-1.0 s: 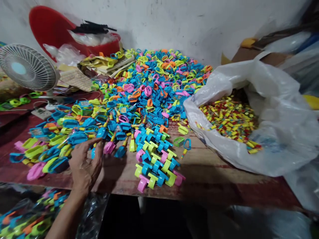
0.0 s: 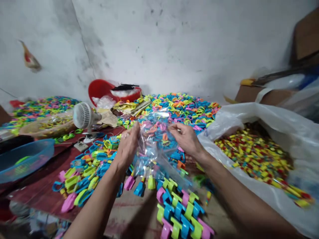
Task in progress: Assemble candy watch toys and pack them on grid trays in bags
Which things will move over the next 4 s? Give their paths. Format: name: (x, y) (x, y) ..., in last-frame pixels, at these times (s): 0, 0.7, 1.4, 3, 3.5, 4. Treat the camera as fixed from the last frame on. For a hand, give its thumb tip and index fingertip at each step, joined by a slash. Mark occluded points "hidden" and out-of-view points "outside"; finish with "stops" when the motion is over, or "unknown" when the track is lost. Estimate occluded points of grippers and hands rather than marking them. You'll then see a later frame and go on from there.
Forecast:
clear plastic packing bag: (156, 146) (161, 139) (160, 154) (167, 144) (172, 143) (170, 147)
left hand: (146, 124)/(150, 137) (152, 134)/(145, 127) (156, 139)/(150, 146) (151, 150)/(148, 151) (157, 154)/(154, 151) unknown
right hand: (166, 127)/(165, 132) (164, 118)/(169, 125) (151, 146)/(159, 154) (185, 145)/(187, 148) (190, 146)/(192, 149) (185, 160)/(183, 162)

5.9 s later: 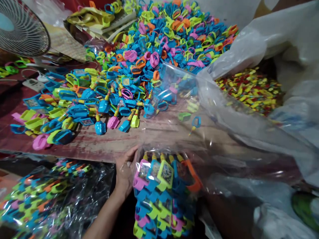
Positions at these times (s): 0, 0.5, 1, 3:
grid tray filled with colorful candy watches: (162, 196) (165, 203) (163, 206) (186, 183)
clear plastic packing bag: (167, 159) (169, 166) (167, 177) (187, 201)
left hand: (139, 151)/(143, 148) (149, 161)/(148, 163) (140, 188)/(140, 193) (117, 136)/(103, 147)

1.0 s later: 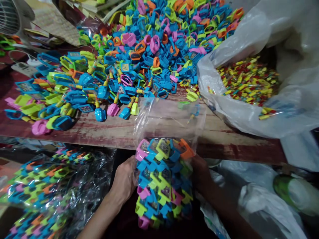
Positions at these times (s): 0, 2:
grid tray filled with colorful candy watches: (162, 183) (189, 149)
clear plastic packing bag: (166, 159) (190, 161)
left hand: (141, 168)/(141, 173) (125, 104)/(109, 119)

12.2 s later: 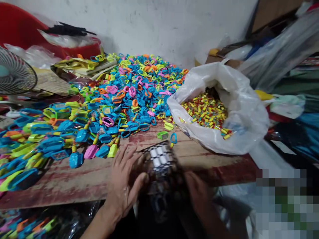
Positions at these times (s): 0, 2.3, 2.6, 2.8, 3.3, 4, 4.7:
black plastic grid tray: (163, 176) (141, 173) (141, 173) (141, 173) (141, 173) (141, 173) (141, 176)
yellow-green candy watch: (114, 150) (106, 155) (95, 155) (94, 157) (98, 157) (105, 153) (144, 136)
blue candy watch: (173, 139) (136, 128) (131, 132) (127, 134) (124, 134) (118, 136) (118, 135)
left hand: (140, 170)/(142, 154) (103, 157)/(104, 155) (97, 152)/(97, 149) (94, 152)/(93, 153) (97, 151)/(97, 157) (107, 149)/(106, 152) (128, 148)/(130, 141)

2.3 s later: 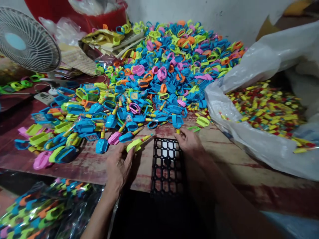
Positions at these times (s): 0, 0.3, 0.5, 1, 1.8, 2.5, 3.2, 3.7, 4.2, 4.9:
black plastic grid tray: (167, 166) (167, 166) (167, 166) (167, 166) (167, 166) (167, 171) (169, 173) (168, 172) (169, 173) (169, 176)
yellow-green candy watch: (135, 145) (125, 143) (125, 146) (129, 147) (138, 147) (178, 131) (176, 133) (175, 135) (172, 135) (167, 136)
blue candy watch: (177, 122) (173, 128) (167, 130) (163, 130) (159, 132) (159, 131) (159, 138) (157, 138) (155, 138) (158, 136)
left hand: (133, 148)/(133, 145) (128, 142)/(128, 138) (126, 143)/(125, 143) (129, 141)/(128, 147) (141, 144)/(140, 146) (159, 142)/(161, 134) (159, 143)/(163, 141) (160, 144)/(162, 142) (159, 143)/(161, 144) (160, 144)/(162, 145)
right hand: (175, 134)/(178, 138) (161, 134)/(164, 141) (159, 135)/(165, 143) (158, 137)/(163, 142) (162, 142)/(158, 138) (168, 141)/(169, 145) unknown

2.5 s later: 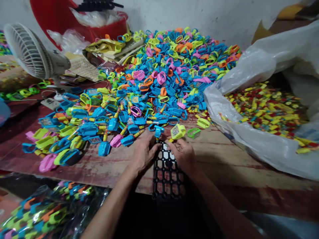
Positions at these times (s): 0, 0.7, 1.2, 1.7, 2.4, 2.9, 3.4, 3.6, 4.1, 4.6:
black plastic grid tray: (168, 173) (170, 175) (170, 174) (171, 175) (170, 178) (170, 183) (167, 172) (167, 170) (170, 177) (168, 180)
yellow-green candy watch: (177, 132) (176, 135) (176, 136) (172, 137) (168, 137) (166, 138) (155, 142) (157, 143) (157, 141) (156, 140)
blue candy watch: (159, 132) (160, 137) (160, 137) (161, 138) (160, 139) (158, 140) (148, 145) (150, 146) (150, 144) (147, 142)
pink candy watch: (136, 112) (136, 112) (136, 112) (136, 112) (136, 112) (136, 112) (136, 112) (136, 112) (137, 111) (174, 135)
left hand: (159, 143)/(161, 135) (160, 145)/(163, 143) (161, 145)/(163, 143) (160, 144)/(161, 146) (161, 146)/(162, 147) (162, 147)/(163, 139) (158, 148)/(160, 143) (158, 149)/(156, 150) (157, 149)/(159, 147) (159, 149)/(158, 146)

